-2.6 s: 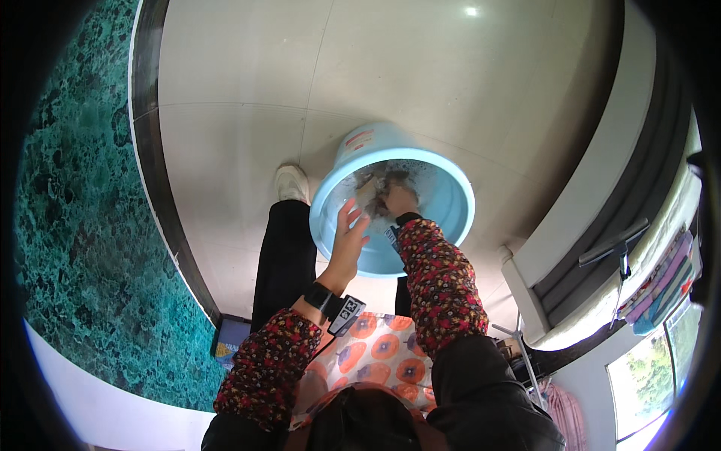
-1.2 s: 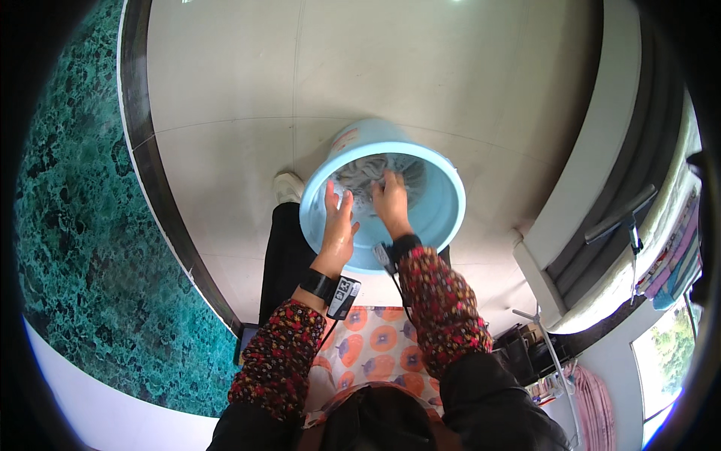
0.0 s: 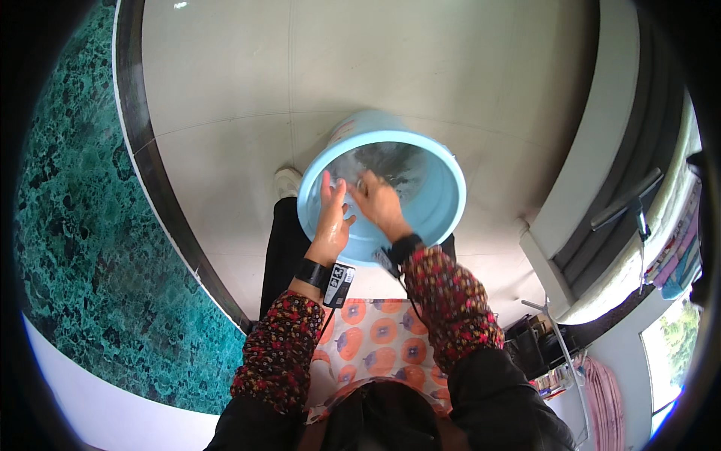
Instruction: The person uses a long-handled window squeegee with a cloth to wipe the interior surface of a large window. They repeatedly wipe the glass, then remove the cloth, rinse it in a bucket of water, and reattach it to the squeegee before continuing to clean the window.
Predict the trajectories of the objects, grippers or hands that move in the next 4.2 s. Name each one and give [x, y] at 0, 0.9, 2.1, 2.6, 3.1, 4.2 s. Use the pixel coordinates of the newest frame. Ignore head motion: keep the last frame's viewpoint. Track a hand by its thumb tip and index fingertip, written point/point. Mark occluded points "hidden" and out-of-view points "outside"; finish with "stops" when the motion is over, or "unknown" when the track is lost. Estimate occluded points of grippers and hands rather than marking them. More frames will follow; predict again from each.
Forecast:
beige cleaning cloth: [357, 180] [363, 166] [351, 177] [374, 170] [366, 188] [353, 188]
left hand: [341, 180]/[328, 175] [338, 184]/[323, 176] [338, 184]/[340, 174] [335, 186]/[324, 174] [350, 169]/[335, 160] [349, 172]/[336, 165]
right hand: [353, 190]/[364, 179] [375, 170]/[385, 158] [381, 189]/[389, 178] [399, 189]/[417, 160] [352, 226]/[370, 212] [354, 203]/[361, 190]

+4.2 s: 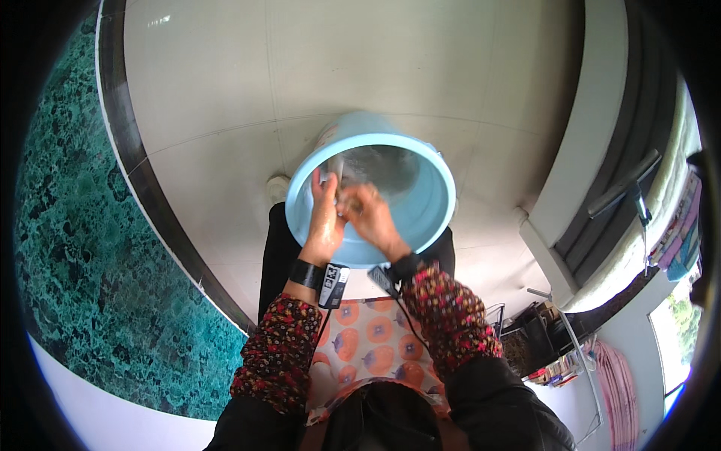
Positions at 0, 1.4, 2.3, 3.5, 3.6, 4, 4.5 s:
beige cleaning cloth: [339, 192] [347, 218] [349, 163] [345, 175] [350, 187] [348, 204] [367, 167]
left hand: [333, 177]/[322, 170] [345, 185]/[348, 174] [328, 179]/[314, 173] [334, 182]/[319, 176] [335, 180]/[324, 170] [345, 193]/[349, 184] [332, 184]/[319, 179]
right hand: [342, 207]/[348, 194] [336, 241]/[347, 227] [350, 185]/[360, 180] [351, 197]/[356, 178] [349, 214]/[356, 202] [346, 184]/[352, 187] [365, 171]/[377, 161]

